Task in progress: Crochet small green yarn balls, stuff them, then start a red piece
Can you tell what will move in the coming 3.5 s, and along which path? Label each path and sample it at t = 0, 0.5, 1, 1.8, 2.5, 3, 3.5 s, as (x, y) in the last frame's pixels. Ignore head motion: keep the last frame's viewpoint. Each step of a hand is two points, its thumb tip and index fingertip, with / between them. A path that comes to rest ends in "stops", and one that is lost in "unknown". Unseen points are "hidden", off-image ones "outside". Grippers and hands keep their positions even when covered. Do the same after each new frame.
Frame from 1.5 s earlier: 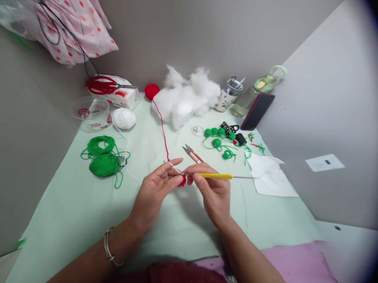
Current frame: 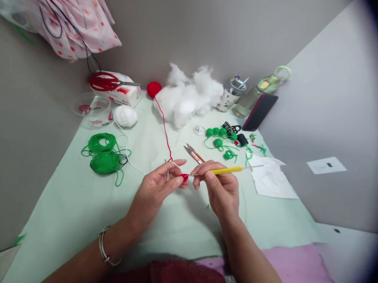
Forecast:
yellow-handled crochet hook: (227, 171) (229, 174) (233, 185) (225, 174) (229, 191) (223, 192) (210, 178)
left hand: (184, 175)/(186, 161) (186, 176)/(186, 162) (183, 177)/(181, 178) (182, 174)/(178, 160) (178, 175)/(178, 166) (186, 178)/(179, 161) (189, 182)/(184, 161)
right hand: (207, 172)/(199, 174) (206, 174)/(197, 176) (201, 179)/(191, 184) (204, 173)/(197, 172) (195, 181)/(186, 182) (191, 180)/(183, 177) (187, 178)/(185, 178)

